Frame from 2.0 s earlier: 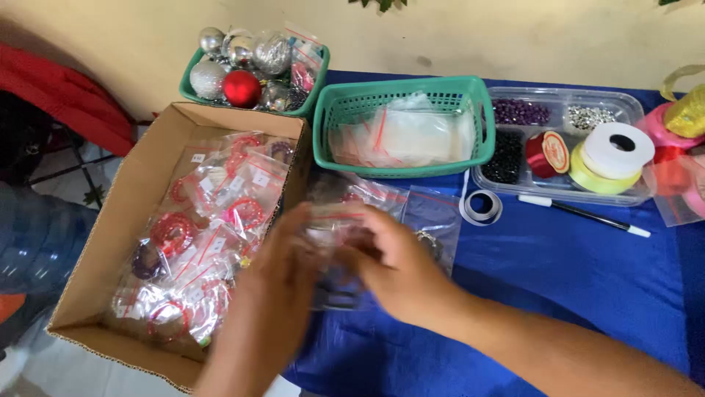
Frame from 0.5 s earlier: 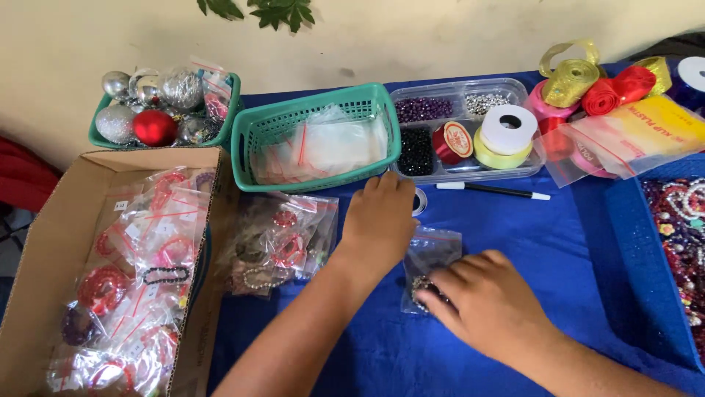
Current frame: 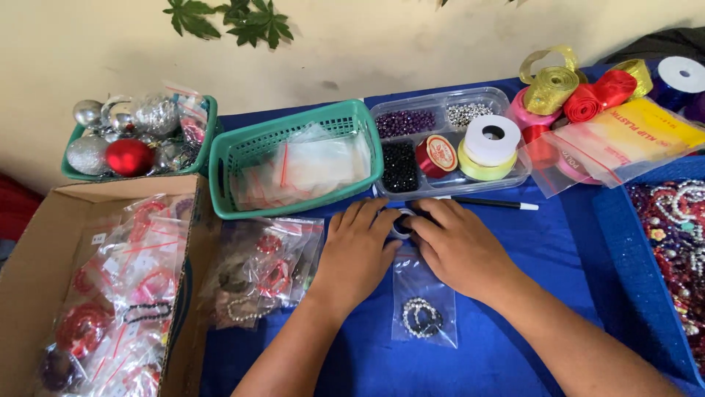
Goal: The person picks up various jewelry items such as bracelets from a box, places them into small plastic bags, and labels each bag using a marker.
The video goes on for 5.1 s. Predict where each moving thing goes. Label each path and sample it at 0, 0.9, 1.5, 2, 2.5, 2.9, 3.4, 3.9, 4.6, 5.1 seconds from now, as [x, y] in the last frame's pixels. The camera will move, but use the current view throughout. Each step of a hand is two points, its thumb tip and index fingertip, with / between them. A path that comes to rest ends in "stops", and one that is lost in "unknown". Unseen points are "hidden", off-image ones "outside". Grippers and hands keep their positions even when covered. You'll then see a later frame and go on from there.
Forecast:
bag with silver and black bracelet: [423, 300] [423, 300] [423, 300] [423, 300] [423, 300] [423, 300] [423, 300] [445, 293] [454, 287] [454, 287]
black marker: [485, 202] [485, 202] [485, 202] [485, 202] [485, 202] [485, 202] [485, 202] [485, 202] [474, 212] [458, 232]
white marker cap: [443, 197] [443, 197] [443, 197] [443, 197] [443, 197] [443, 197] [443, 197] [443, 197] [438, 217] [415, 233]
left hand: [397, 246]/[394, 211] [397, 242]/[389, 235] [393, 240]/[396, 232] [397, 242]/[400, 236] [393, 246]/[408, 234] [393, 238]/[388, 226] [389, 248]/[387, 239] [420, 299]/[415, 264] [416, 261]/[411, 233] [411, 245]/[411, 227]
right hand: [421, 244]/[410, 219] [425, 240]/[420, 222] [424, 240]/[420, 225] [423, 239]/[431, 228] [420, 242]/[423, 228] [434, 236]/[433, 227] [414, 285]/[412, 274] [469, 218]/[474, 199] [468, 223]/[467, 209] [446, 243]/[443, 225]

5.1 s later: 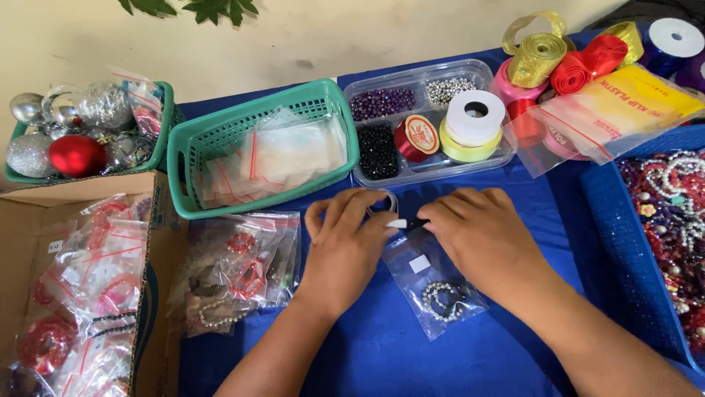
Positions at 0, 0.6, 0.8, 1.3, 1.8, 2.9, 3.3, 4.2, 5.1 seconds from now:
bag with silver and black bracelet: [434, 285] [434, 285] [434, 285] [434, 285] [434, 285] [434, 285] [434, 285] [434, 285] [322, 303]
black marker: [441, 221] [477, 222] [538, 236] [484, 250] [474, 254] [512, 236] [484, 245] [455, 189] [455, 189]
white marker cap: [397, 224] [406, 262] [410, 272] [416, 273] [411, 266] [417, 247] [416, 230] [414, 198] [414, 198]
left hand: [393, 237]/[392, 218] [416, 283]/[414, 244] [413, 288]/[413, 253] [408, 273]/[417, 248] [419, 280]/[415, 250] [414, 262]/[410, 246] [416, 266]/[418, 249] [400, 260]/[367, 247] [303, 297]/[260, 245]
right hand: [430, 233]/[425, 215] [482, 196]/[486, 172] [497, 213]/[466, 224] [434, 255]/[438, 254] [430, 256]/[433, 250] [452, 240]/[456, 242] [425, 257]/[426, 253] [482, 201]/[473, 192] [349, 281]/[336, 246]

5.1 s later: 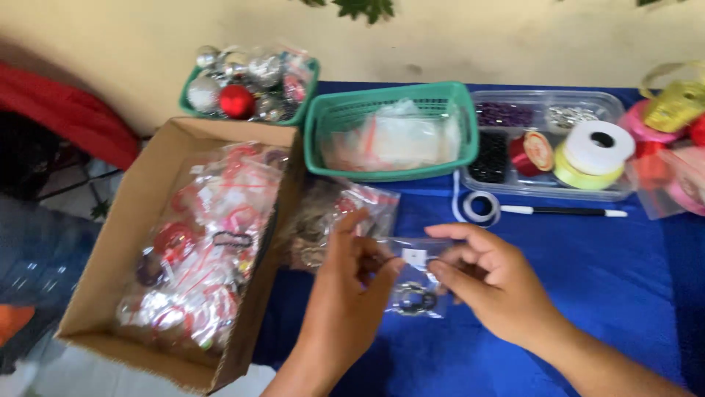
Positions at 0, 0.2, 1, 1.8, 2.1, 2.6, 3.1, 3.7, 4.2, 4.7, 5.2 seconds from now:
bag with silver and black bracelet: [414, 278] [312, 274] [244, 224] stops
roll of white labels: [480, 206] [480, 206] [480, 206] [480, 206] [480, 206] [480, 206] [480, 206] [484, 207] [491, 219] [488, 210] [484, 212]
black marker: [565, 211] [565, 211] [565, 211] [565, 211] [565, 211] [558, 231] [557, 227] [598, 222] stops
white marker cap: [517, 210] [517, 210] [517, 210] [517, 210] [517, 210] [513, 230] [517, 229] hidden hidden hidden hidden
bag with red bead bracelet: [352, 206] [352, 206] [352, 206] [346, 205] [379, 218] [432, 253] [462, 289] stops
left hand: [399, 267]/[370, 212] [292, 257]/[255, 205] [325, 223]/[317, 188] [342, 206]/[331, 207] [405, 245]/[394, 240] [455, 287]/[446, 236] [467, 239]/[463, 220] [461, 237]/[461, 230] [472, 241]/[471, 233] [467, 240]/[476, 235] [455, 238]/[477, 231]
right hand: [436, 269]/[428, 234] [332, 257]/[325, 221] [407, 212]/[408, 183] [525, 231]/[537, 207] [532, 229]/[539, 203] [545, 244]/[548, 231] [556, 245]/[551, 226] [496, 242]/[486, 215] [492, 245]/[494, 232] [486, 250]/[500, 236] [501, 240]/[507, 227]

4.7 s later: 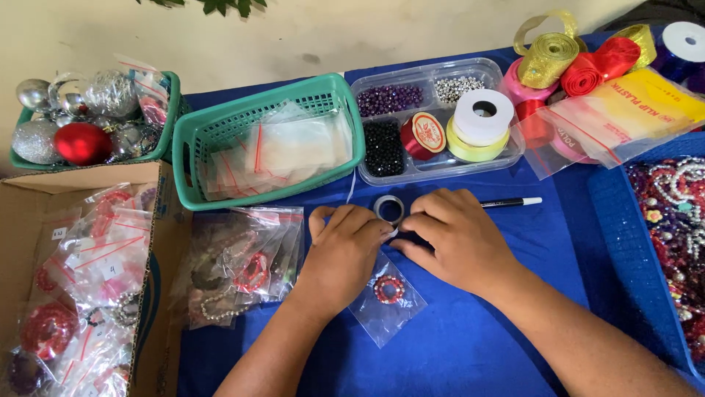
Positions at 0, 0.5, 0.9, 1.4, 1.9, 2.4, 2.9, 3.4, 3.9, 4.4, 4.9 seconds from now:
black marker: [488, 204] [488, 204] [488, 204] [488, 204] [488, 204] [488, 204] [451, 212] [413, 205] [479, 213] [552, 218] [498, 223]
white marker cap: hidden hidden hidden [435, 211] [435, 211] [435, 211] [415, 217] [363, 236] [386, 240] hidden hidden
bag with red bead bracelet: [383, 296] [383, 296] [383, 296] [411, 285] [406, 288] [438, 271] stops
left hand: [380, 240]/[388, 234] [368, 242]/[387, 230] [362, 268]/[349, 254] [388, 285]/[384, 239] [383, 287]/[384, 228] [395, 314]/[404, 272] [403, 257]/[395, 217] [387, 238]/[380, 228] [394, 250]/[385, 229] [427, 279]/[420, 237] [414, 266]/[403, 229]
right hand: [399, 248]/[408, 231] [410, 234]/[412, 221] [413, 228]/[412, 218] [405, 254]/[401, 246] [398, 266]/[391, 259] [445, 227]/[444, 203] [443, 226]/[445, 212] [406, 253]/[419, 243] [441, 222]/[434, 227] [491, 213]/[481, 206] [445, 227]/[441, 226]

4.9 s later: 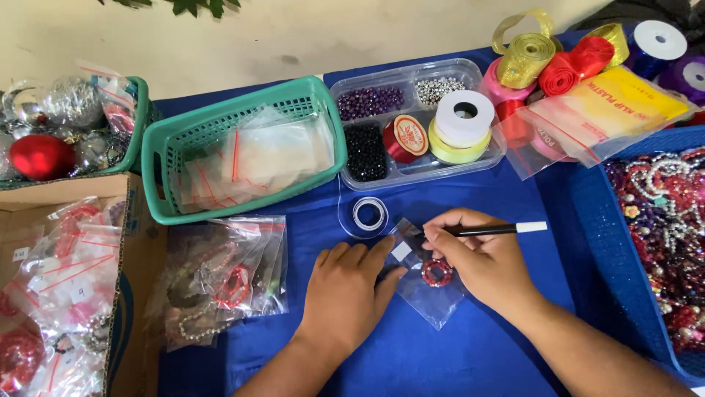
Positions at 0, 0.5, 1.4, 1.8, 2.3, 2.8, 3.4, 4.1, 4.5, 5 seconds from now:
black marker: [485, 229] [463, 249] [461, 251] [475, 243] [487, 235] [471, 222] [444, 185] stops
white marker cap: hidden hidden hidden [376, 259] [389, 259] [405, 228] [400, 191] stops
bag with red bead bracelet: [426, 273] [426, 273] [426, 273] [426, 273] [426, 273] [426, 273] [420, 288] [285, 282] [55, 319] [67, 331]
left hand: [401, 275]/[389, 237] [409, 282]/[396, 239] [407, 280]/[395, 237] [396, 275]/[384, 237] [395, 270]/[386, 222] [393, 264]/[370, 226] [384, 267]/[376, 257] [284, 335]/[253, 286] [23, 392]/outside [168, 344]/[102, 311]
right hand: [431, 232]/[427, 231] [413, 255]/[416, 255] [414, 256]/[417, 255] [422, 248]/[425, 251] [435, 243]/[438, 242] [433, 228]/[426, 220] [412, 264]/[408, 232] [320, 259]/[316, 243] [98, 293]/[105, 280] [210, 281]/[197, 249]

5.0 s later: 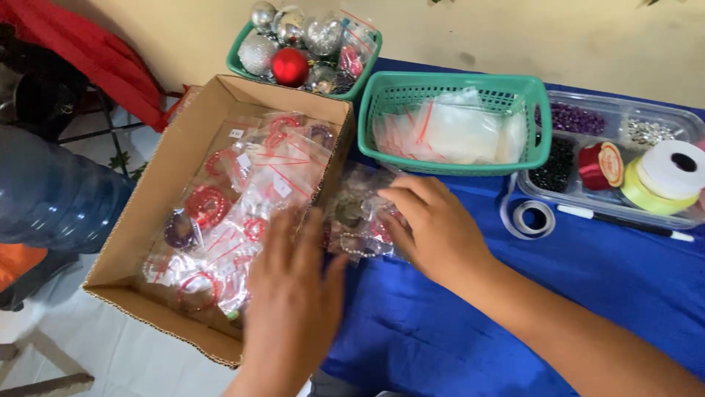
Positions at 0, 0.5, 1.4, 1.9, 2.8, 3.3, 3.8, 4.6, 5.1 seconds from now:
black marker: [626, 223] [626, 223] [626, 223] [623, 218] [600, 248] [598, 247] [600, 255] [629, 248] [662, 266]
white marker cap: [575, 211] [575, 211] [575, 211] [569, 208] [544, 235] [529, 235] [551, 235] [587, 235] [580, 234]
bag with pink bead bracelet: hidden [382, 203] [501, 257] [544, 310] stops
left hand: [340, 257]/[306, 210] [391, 244]/[379, 206] [512, 284]/[493, 268] [548, 333]/[541, 300] [544, 248]/[557, 224] [526, 250]/[526, 228] [532, 251]/[540, 238] [521, 248]/[518, 226] [519, 243]/[517, 224]
right hand: [382, 221]/[382, 191] [428, 284]/[426, 242] [595, 238]/[603, 218] [594, 238]/[599, 218] [574, 255]/[582, 243] [571, 254]/[579, 240] [551, 258]/[555, 232] [600, 246]/[609, 232] [555, 247]/[552, 228]

